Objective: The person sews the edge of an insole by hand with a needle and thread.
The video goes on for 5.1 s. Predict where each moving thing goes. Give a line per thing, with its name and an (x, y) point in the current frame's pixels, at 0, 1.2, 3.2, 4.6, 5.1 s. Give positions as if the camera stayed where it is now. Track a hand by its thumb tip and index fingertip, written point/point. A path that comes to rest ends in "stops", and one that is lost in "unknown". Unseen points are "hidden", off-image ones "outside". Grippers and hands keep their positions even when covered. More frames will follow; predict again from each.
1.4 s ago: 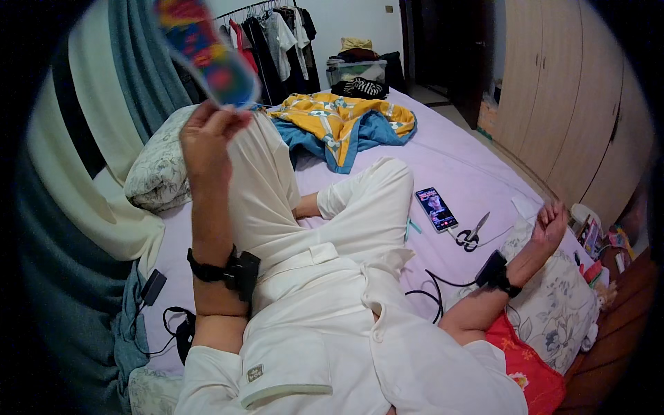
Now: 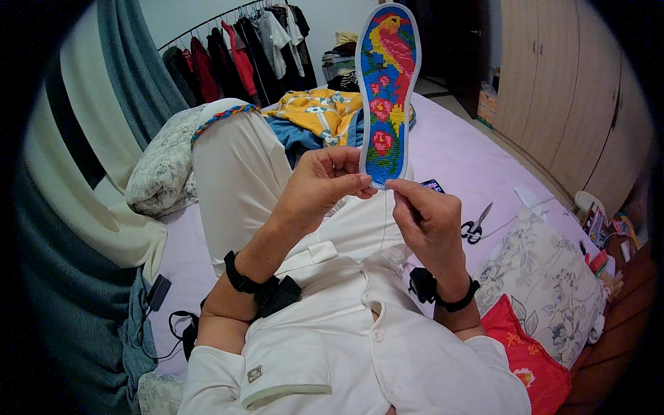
colorful embroidered insole: (387, 93) (403, 111) (168, 66) (368, 107) (369, 103)
sewing needle with blue thread: (382, 184) (376, 188) (531, 166) (377, 196) (377, 194)
left hand: (371, 180)/(376, 162) (370, 186)/(373, 178) (174, 120)/(181, 113) (365, 183)/(367, 161) (366, 182)/(370, 159)
right hand: (399, 202)/(397, 186) (390, 199)/(384, 192) (540, 172)/(537, 168) (383, 192)/(374, 197) (382, 190)/(374, 197)

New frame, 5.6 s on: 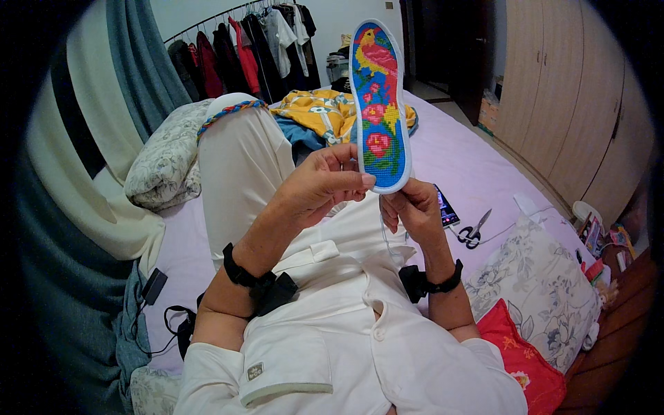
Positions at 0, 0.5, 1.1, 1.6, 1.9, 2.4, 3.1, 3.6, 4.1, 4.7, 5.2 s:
colorful embroidered insole: (379, 104) (380, 103) (358, 94) (350, 99) (210, 66) (352, 89) (375, 96) (380, 96) (398, 98) (398, 98) (391, 96)
sewing needle with blue thread: (383, 194) (384, 196) (375, 179) (379, 188) (549, 187) (473, 161) (389, 186) (389, 187) (388, 189) (381, 193) (380, 198)
left hand: (374, 181)/(377, 160) (376, 183)/(377, 164) (367, 174)/(368, 162) (357, 166)/(360, 159) (234, 110)/(235, 103) (356, 160)/(359, 152) (376, 180)/(380, 170) (379, 183)/(384, 171) (383, 186)/(386, 177) (372, 179)/(375, 174) (376, 183)/(380, 177)
right hand: (389, 191)/(379, 195) (389, 189)/(382, 197) (398, 181)/(402, 166) (422, 179)/(415, 175) (559, 189)/(555, 189) (479, 166)/(475, 156) (407, 200)/(402, 187) (405, 200)/(404, 189) (395, 204)/(402, 202) (395, 178)/(397, 173) (395, 179)/(380, 171)

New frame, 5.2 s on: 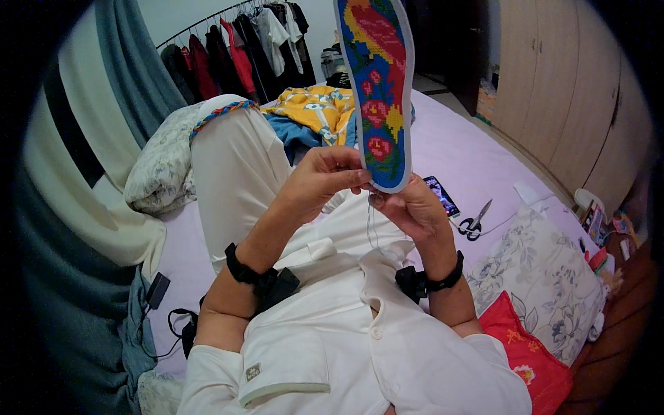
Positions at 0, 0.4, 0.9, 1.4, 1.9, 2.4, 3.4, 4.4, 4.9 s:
colorful embroidered insole: (380, 88) (316, 63) (197, 66) (357, 100) (364, 98) (368, 97) (191, 74) (349, 92) (353, 90)
sewing needle with blue thread: (373, 193) (439, 148) (521, 165) (378, 188) (376, 191) (370, 192) (558, 192) (378, 179) (377, 181)
left hand: (368, 178)/(372, 171) (318, 135)/(327, 128) (222, 119)/(229, 112) (363, 176)/(366, 156) (364, 180)/(368, 158) (368, 181)/(370, 162) (223, 113)/(228, 102) (364, 173)/(367, 162) (367, 175)/(369, 165)
right hand: (388, 172)/(373, 165) (464, 147)/(461, 146) (521, 161)/(520, 161) (382, 179)/(373, 182) (380, 184)/(372, 190) (377, 184)/(372, 175) (572, 192)/(568, 194) (395, 194)/(389, 178) (394, 194)/(389, 180)

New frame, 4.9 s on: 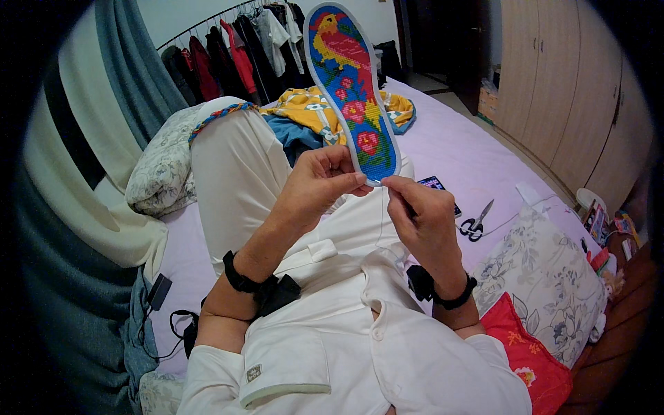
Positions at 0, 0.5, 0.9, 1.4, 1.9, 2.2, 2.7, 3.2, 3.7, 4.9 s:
colorful embroidered insole: (353, 91) (379, 91) (377, 91) (357, 89) (215, 64) (188, 74) (350, 105) (353, 102) (358, 101) (356, 96)
sewing needle with blue thread: (378, 183) (377, 188) (373, 187) (377, 197) (503, 151) (523, 162) (375, 192) (374, 193) (374, 195) (378, 190)
left hand: (367, 177)/(370, 167) (374, 184)/(376, 175) (364, 178)/(366, 172) (367, 182)/(368, 174) (221, 118)/(231, 107) (215, 122)/(221, 115) (360, 179)/(364, 158) (362, 182)/(365, 157) (366, 182)/(370, 157) (368, 175)/(369, 153)
right hand: (395, 196)/(390, 182) (387, 203)/(388, 197) (387, 177)/(391, 174) (387, 173)/(373, 167) (520, 157)/(517, 156) (523, 160)/(521, 159) (380, 185)/(371, 187) (379, 188)/(372, 196) (380, 189)/(375, 196) (383, 185)/(375, 190)

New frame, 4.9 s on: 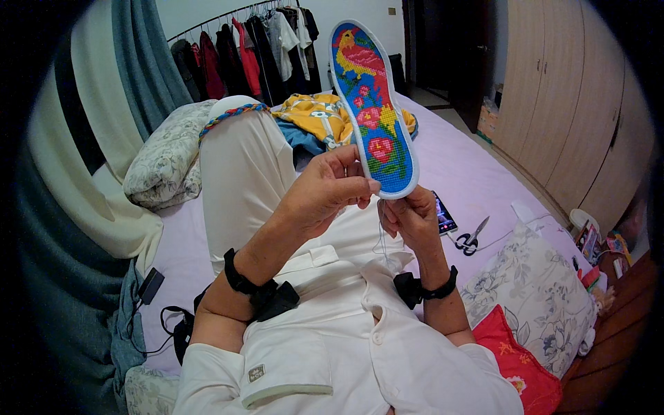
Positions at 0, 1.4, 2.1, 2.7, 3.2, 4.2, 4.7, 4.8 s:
colorful embroidered insole: (373, 108) (341, 137) (372, 120) (377, 109) (358, 117) (345, 107) (357, 109) (357, 109)
sewing needle with blue thread: (385, 199) (366, 214) (391, 208) (379, 194) (374, 186) (389, 185) (386, 194) (387, 193)
left hand: (379, 184)/(380, 164) (335, 155)/(349, 197) (372, 198)/(383, 184) (375, 184)/(382, 173) (368, 184)/(372, 174) (365, 177)/(369, 164) (378, 188)/(379, 171) (377, 189)/(380, 172)
right hand: (391, 195)/(382, 199) (385, 236)/(387, 217) (390, 214)/(392, 199) (408, 184)/(410, 169) (388, 198)/(391, 186) (412, 201)/(406, 185) (404, 210)/(401, 197) (404, 211)/(402, 197)

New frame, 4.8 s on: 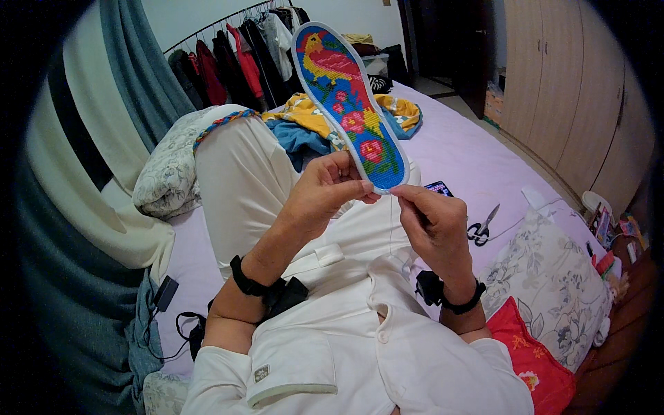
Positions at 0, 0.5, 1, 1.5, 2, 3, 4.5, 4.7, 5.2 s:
colorful embroidered insole: (349, 106) (351, 102) (364, 90) (396, 107) (342, 102) (173, 100) (354, 111) (356, 114) (351, 110)
sewing needle with blue thread: (386, 190) (387, 192) (384, 183) (383, 184) (381, 200) (538, 182) (383, 199) (383, 201) (386, 195)
left hand: (375, 186)/(378, 168) (379, 187)/(381, 170) (381, 180)/(382, 169) (379, 179)/(382, 175) (375, 184)/(380, 181) (205, 126)/(205, 122) (373, 186)/(373, 163) stops
right hand: (405, 207)/(402, 193) (407, 207)/(401, 192) (394, 201)/(391, 185) (388, 182)/(389, 176) (397, 182)/(379, 177) (545, 177)/(541, 177) (386, 196)/(377, 202) (388, 195)/(379, 202) (388, 195)/(377, 194)

